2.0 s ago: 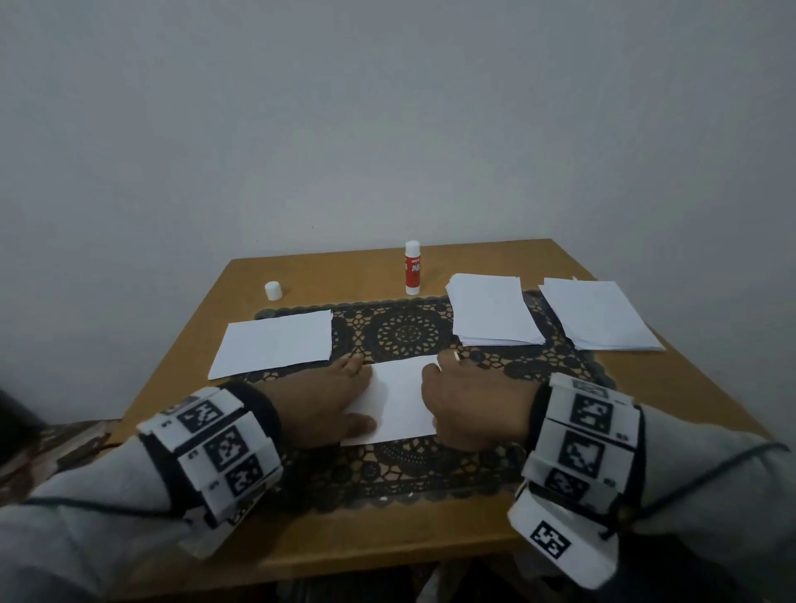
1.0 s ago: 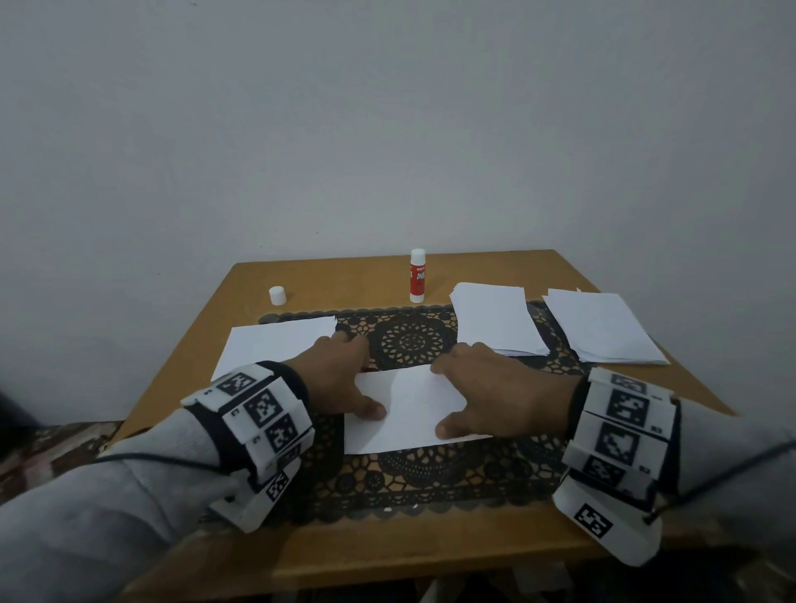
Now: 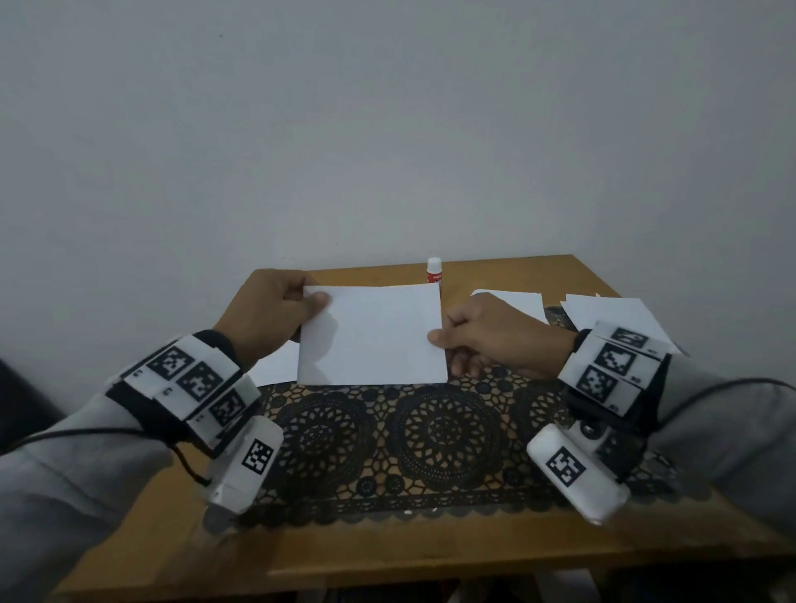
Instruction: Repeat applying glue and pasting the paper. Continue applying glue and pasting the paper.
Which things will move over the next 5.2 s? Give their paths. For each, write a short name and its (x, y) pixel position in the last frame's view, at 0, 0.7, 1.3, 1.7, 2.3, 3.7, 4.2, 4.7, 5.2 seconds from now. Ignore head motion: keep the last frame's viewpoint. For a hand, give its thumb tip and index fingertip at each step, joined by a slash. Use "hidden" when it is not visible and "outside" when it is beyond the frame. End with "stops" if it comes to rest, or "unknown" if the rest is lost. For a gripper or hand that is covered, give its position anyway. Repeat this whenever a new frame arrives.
white paper sheet: (373, 334) (298, 345) (302, 353) stops
white paper sheet: (515, 305) (515, 305) (515, 305) (515, 305) (520, 322) (452, 410) (429, 422) stops
left hand: (325, 291)/(322, 310) (265, 346)/(251, 344) (258, 368)/(246, 349) (361, 329)/(361, 313) (514, 355)/(511, 337) (379, 391)/(400, 398) (358, 397)/(405, 398) (372, 406)/(424, 399) (374, 411)/(422, 404)
right hand: (431, 336)/(442, 347) (338, 335)/(353, 343) (381, 335)/(385, 347) (537, 314)/(551, 328) (548, 311)/(553, 322) (551, 330)/(546, 328) (542, 334)/(539, 332) (428, 291)/(443, 273) (425, 297)/(436, 299)

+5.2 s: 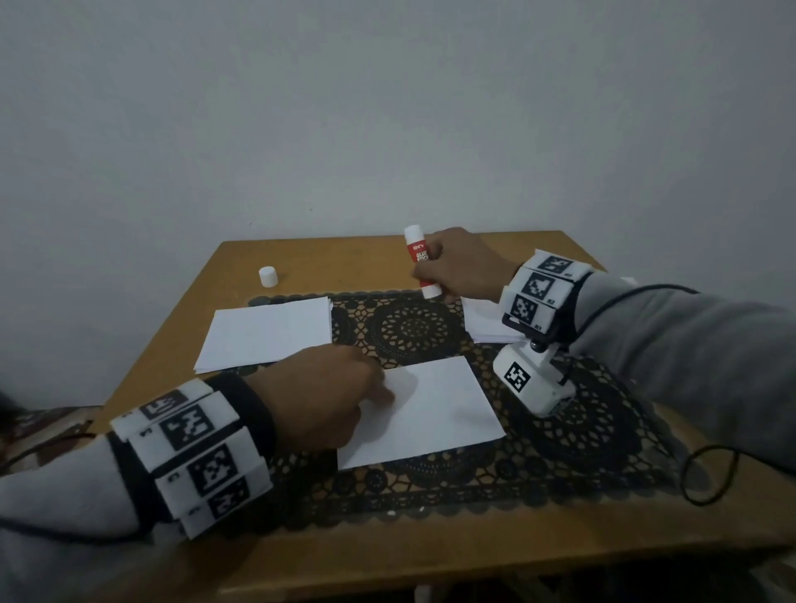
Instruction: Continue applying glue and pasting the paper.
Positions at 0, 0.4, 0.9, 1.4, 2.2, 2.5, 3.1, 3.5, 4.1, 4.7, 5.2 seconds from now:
red and white glue stick: (422, 261) (442, 316) (348, 351) (396, 344) (466, 321) (445, 334) (453, 332) (457, 334) (464, 327) (470, 344) (495, 384)
left hand: (353, 397)/(406, 388) (374, 433)/(404, 384) (380, 460)/(398, 395) (387, 444)/(396, 403) (408, 428)/(431, 373) (407, 426)/(430, 376) (409, 423)/(431, 376) (409, 422)/(430, 373) (410, 419)/(433, 370) (427, 419)/(456, 367) (422, 424)/(452, 366)
right hand: (410, 271)/(422, 273) (425, 311)/(443, 313) (335, 349)/(346, 343) (379, 340)/(395, 335) (449, 321)/(469, 314) (422, 330)/(449, 320) (434, 327)/(459, 303) (442, 328)/(466, 306) (450, 321)/(476, 297) (453, 333)/(455, 330) (472, 371)/(473, 370)

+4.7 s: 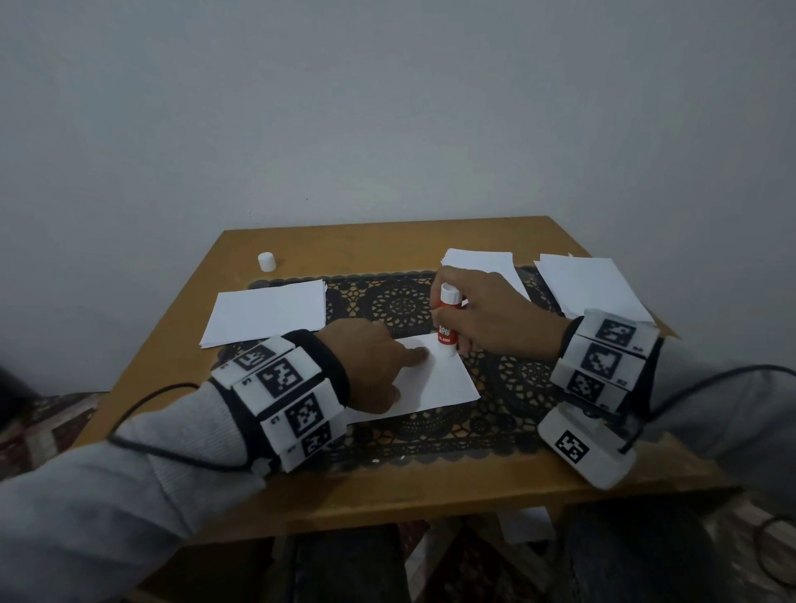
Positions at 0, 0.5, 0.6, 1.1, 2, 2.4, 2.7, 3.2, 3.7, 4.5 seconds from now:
white paper sheet: (405, 377) (405, 377) (406, 375) (399, 378) (400, 369) (399, 372) (400, 374) (398, 373) (393, 362) (399, 369)
red and white glue stick: (449, 317) (469, 350) (476, 343) (510, 306) (455, 292) (431, 299) (433, 307) (438, 331) (446, 373) (461, 365)
left hand: (411, 385)/(438, 339) (406, 390)/(435, 338) (404, 392)/(431, 338) (400, 397)/(397, 338) (386, 359)/(382, 324) (388, 370)/(381, 330) (389, 371)/(382, 331) (391, 373)/(397, 332) (374, 322)/(398, 300) (388, 313)/(417, 307)
right hand: (434, 308)/(436, 304) (450, 340)/(450, 339) (457, 323)/(458, 327) (498, 285)/(498, 288) (425, 283)/(458, 278) (418, 301)/(431, 292) (418, 312)/(430, 306) (421, 333)/(433, 333) (424, 368)/(431, 375) (433, 359)/(456, 370)

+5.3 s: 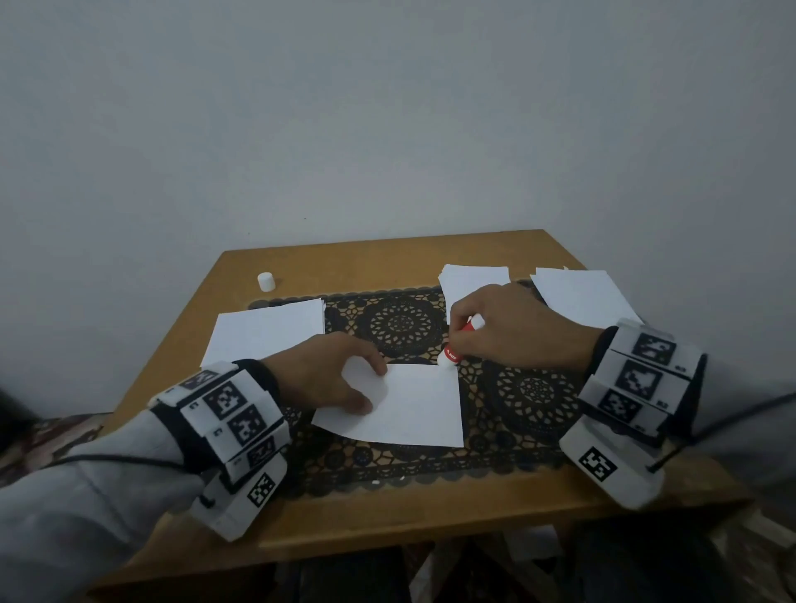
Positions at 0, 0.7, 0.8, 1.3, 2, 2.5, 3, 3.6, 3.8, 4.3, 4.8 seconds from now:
white paper sheet: (397, 403) (397, 407) (396, 408) (395, 406) (393, 386) (390, 400) stops
white paper sheet: (585, 297) (585, 297) (585, 297) (585, 297) (585, 297) (585, 297) (585, 297) (585, 297) (582, 299) (570, 296) (600, 264)
red and white glue stick: (460, 342) (458, 384) (460, 391) (472, 360) (408, 250) (395, 256) (403, 257) stops
left hand: (375, 403)/(388, 370) (378, 405)/(389, 370) (378, 405)/(389, 369) (373, 397)/(391, 365) (372, 381)/(369, 363) (377, 384)/(371, 359) (370, 364)/(369, 356) (356, 355)/(357, 359) (356, 355)/(355, 359) (357, 353)/(357, 357) (353, 347)/(354, 351)
right hand: (444, 339)/(455, 348) (440, 382)/(453, 388) (440, 391)/(453, 398) (479, 346)/(472, 354) (410, 262)/(421, 250) (399, 274)/(410, 255) (478, 255)/(480, 248) (567, 322)/(564, 303) (557, 326)/(562, 314) (569, 320)/(581, 325) (587, 273)/(600, 271)

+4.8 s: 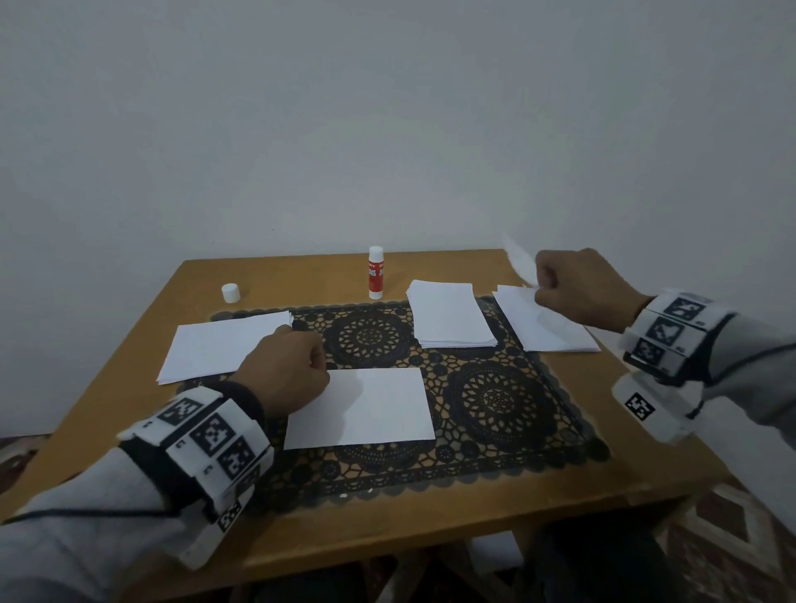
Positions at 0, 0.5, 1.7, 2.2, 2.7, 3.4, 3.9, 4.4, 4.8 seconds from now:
white paper sheet: (553, 283) (382, 322) (352, 385) (350, 406) (350, 408) stops
left hand: (322, 360)/(323, 364) (333, 298)/(335, 316) (305, 345)/(305, 362) (304, 370)/(298, 383) (299, 375)/(293, 385) (302, 377)/(293, 384) (304, 374)/(296, 382) (315, 387)/(297, 381) (317, 390)/(312, 371)
right hand: (544, 292)/(555, 290) (460, 298)/(471, 295) (416, 363)/(423, 368) (413, 369)/(427, 377) (414, 371)/(428, 381) (413, 372)/(426, 381) (412, 382)/(432, 380) (408, 387)/(423, 372) (406, 390)/(405, 386)

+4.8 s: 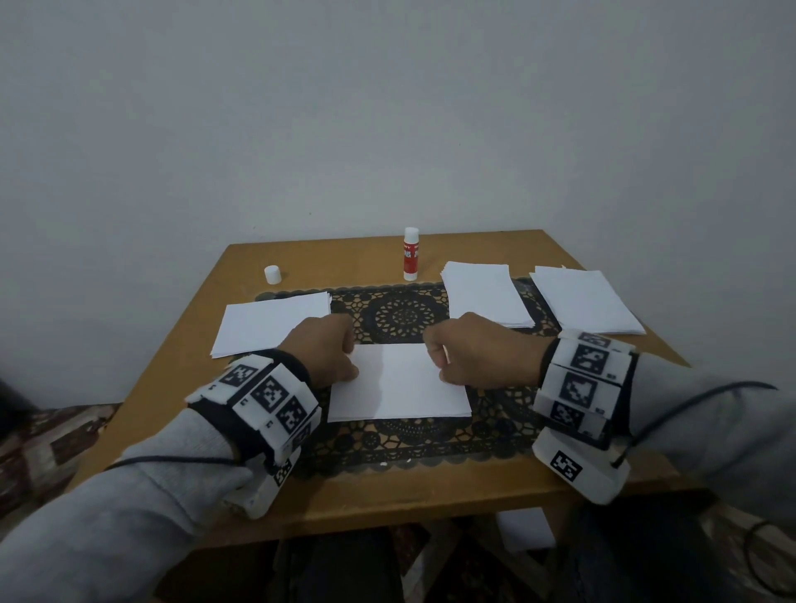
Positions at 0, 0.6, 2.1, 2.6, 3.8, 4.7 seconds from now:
white paper sheet: (398, 382) (398, 380) (392, 383) (371, 380) stops
left hand: (355, 366)/(350, 348) (352, 363)/(359, 365) (351, 366)/(354, 366) (352, 365)/(355, 365) (353, 366)/(340, 364) (333, 335)/(329, 343)
right hand: (441, 368)/(440, 364) (413, 404)/(439, 385) (448, 415)/(474, 397) (414, 455)/(405, 379) (374, 422)/(379, 352) (349, 438)/(349, 364)

